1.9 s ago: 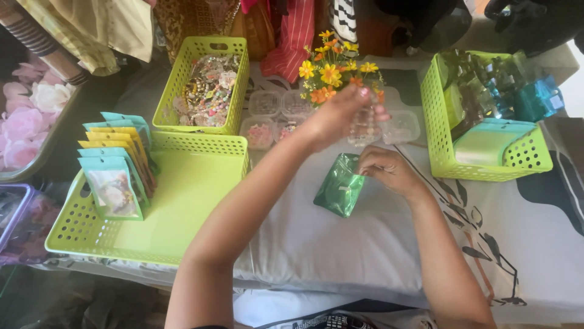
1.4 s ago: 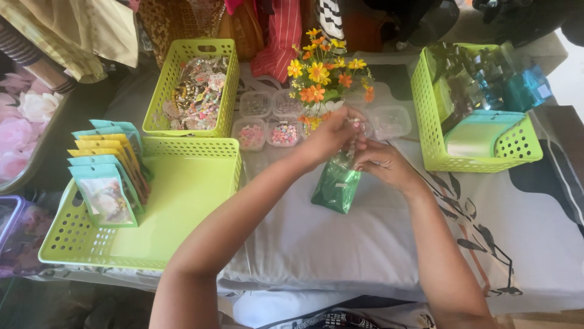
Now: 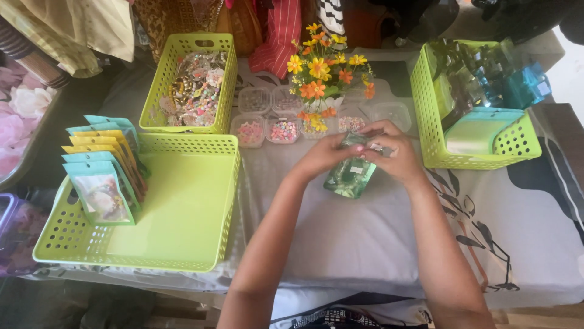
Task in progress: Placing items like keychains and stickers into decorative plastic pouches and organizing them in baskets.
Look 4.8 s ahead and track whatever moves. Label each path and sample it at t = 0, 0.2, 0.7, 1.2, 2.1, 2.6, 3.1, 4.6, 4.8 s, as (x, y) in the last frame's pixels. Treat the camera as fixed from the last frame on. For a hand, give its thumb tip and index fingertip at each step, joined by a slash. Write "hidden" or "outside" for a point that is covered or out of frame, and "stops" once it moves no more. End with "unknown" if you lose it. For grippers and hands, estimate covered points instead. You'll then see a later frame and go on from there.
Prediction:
green foil pouch: (350, 170) (352, 163) (348, 168) (345, 162) (343, 166) (182, 136) (162, 144) (155, 144) (155, 144)
left hand: (360, 150)/(363, 147) (351, 148)/(355, 144) (353, 153)/(354, 144) (353, 154)/(344, 143) (345, 144)/(347, 138) (172, 113)/(177, 101) (144, 126)/(155, 122) (371, 169)/(366, 167) (371, 172)/(367, 169)
right hand: (361, 156)/(360, 147) (360, 152)/(368, 143) (360, 149)/(361, 137) (357, 149)/(359, 134) (362, 147)/(365, 133) (362, 146)/(360, 143) (359, 147)/(358, 143) (495, 52)/(496, 47) (491, 75)/(490, 74)

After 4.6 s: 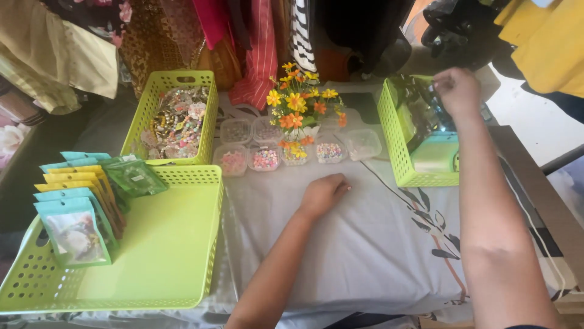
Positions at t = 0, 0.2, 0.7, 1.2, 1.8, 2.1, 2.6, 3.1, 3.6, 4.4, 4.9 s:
gold foil pouch: hidden hidden hidden hidden hidden hidden (436, 67) (327, 176) (321, 197) (324, 199) (329, 195)
left hand: (348, 188)/(343, 186) (349, 190)/(345, 188) (348, 189)/(345, 187) (348, 189)/(345, 186) (348, 189)/(345, 186) (349, 189)/(345, 187) (347, 189)/(343, 186) (294, 158)/(339, 161) (308, 164)/(339, 177) (312, 169)/(328, 171) (215, 115)/(232, 115)
right hand: (440, 82)/(440, 78) (440, 101)/(439, 100) (430, 98)/(428, 93) (436, 99)/(442, 85) (441, 93)/(449, 88) (435, 105)/(439, 92) (466, 62)/(458, 59) (353, 146)/(350, 141) (331, 176)/(327, 171) (338, 176)/(339, 178) (346, 175)/(348, 176)

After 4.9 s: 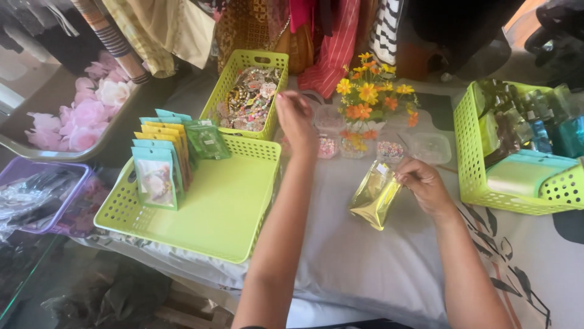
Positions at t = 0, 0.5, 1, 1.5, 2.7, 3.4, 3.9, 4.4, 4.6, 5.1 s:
gold foil pouch: (376, 194) (377, 195) (376, 198) (372, 196) (375, 198) (381, 182) (390, 173) (391, 173) (390, 173) (386, 163)
gold and brown beaded bracelet: hidden hidden hidden (287, 55) (376, 193) (376, 188) (382, 182) (382, 181) (382, 182) (381, 172)
left hand: (280, 95)/(296, 98) (241, 98)/(237, 92) (233, 88)/(228, 91) (269, 40)/(276, 41) (385, 165)/(392, 166) (382, 187)/(380, 174) (374, 184)/(374, 175) (377, 184)/(377, 175) (377, 179)/(378, 175) (373, 167)/(373, 162)
right hand: (399, 178)/(401, 179) (400, 179)/(403, 181) (398, 181)/(401, 183) (394, 181)/(395, 183) (393, 184)/(395, 182) (392, 180)/(399, 167) (399, 169)/(411, 157) (396, 171)/(410, 145) (395, 170)/(405, 149) (387, 173)/(391, 154)

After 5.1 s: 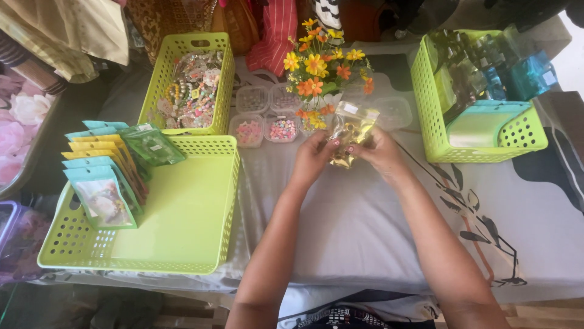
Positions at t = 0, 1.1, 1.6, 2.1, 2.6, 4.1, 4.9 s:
gold foil pouch: (349, 135) (341, 168) (345, 167) (299, 142) (161, 152) (152, 139) (152, 139)
gold and brown beaded bracelet: (346, 146) (341, 173) (345, 170) (302, 142) (165, 155) hidden (159, 146)
left hand: (337, 141)/(337, 137) (338, 146)/(335, 143) (342, 149)/(338, 141) (306, 122)/(308, 108) (154, 134)/(158, 127) (231, 109)/(225, 80) (366, 144)/(365, 143)
right hand: (351, 147)/(352, 126) (346, 150)/(346, 147) (353, 145)/(357, 147) (364, 145)/(357, 151) (349, 149)/(346, 154) (349, 150)/(348, 154) (412, 112)/(406, 116)

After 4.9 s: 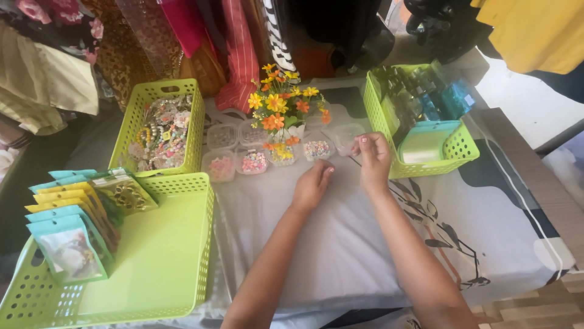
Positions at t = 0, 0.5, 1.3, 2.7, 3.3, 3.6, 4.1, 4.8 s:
gold foil pouch: hidden hidden hidden (314, 189) (313, 188) (315, 188) (323, 181) (325, 182)
left hand: (330, 169)/(329, 168) (334, 178)/(332, 176) (336, 181)/(333, 178) (302, 158)/(335, 167) (296, 159)/(334, 173) (297, 161)/(328, 168) (292, 155)/(310, 157) (195, 86)/(192, 85)
right hand: (363, 137)/(360, 141) (419, 64)/(421, 58) (413, 93)/(409, 89) (326, 171)/(328, 171) (326, 167)/(326, 168) (326, 170)/(322, 167) (335, 158)/(335, 161) (339, 160)/(337, 159)

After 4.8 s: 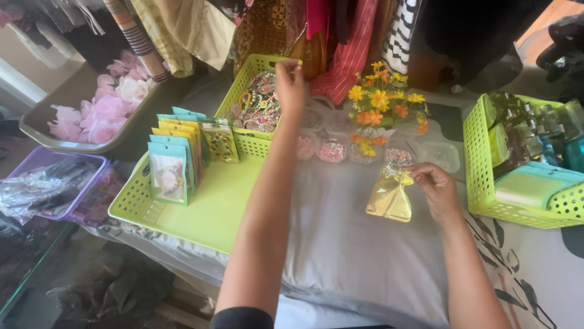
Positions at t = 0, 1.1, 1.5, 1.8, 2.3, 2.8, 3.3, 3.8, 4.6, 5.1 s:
gold foil pouch: (391, 193) (389, 195) (389, 195) (388, 194) (389, 196) (390, 195) (387, 196) (379, 197) (379, 194) (382, 191)
dark beaded bracelet: hidden hidden hidden hidden hidden hidden (273, 64) (398, 120) (392, 151) (390, 170)
left hand: (295, 67)/(292, 65) (269, 107)/(261, 95) (267, 108)/(260, 98) (260, 100)/(257, 93) (263, 90)/(262, 89) (262, 93)/(262, 90) (269, 44)/(268, 51) (403, 107)/(397, 107) (398, 139)/(405, 130) (397, 163)/(406, 154)
right hand: (413, 175)/(411, 174) (410, 176)/(409, 179) (409, 177)/(407, 177) (410, 176)/(407, 177) (411, 177)/(409, 177) (411, 176)/(410, 180) (408, 178)/(407, 182) (400, 180)/(399, 181) (399, 179)/(399, 177) (401, 178)/(402, 175)

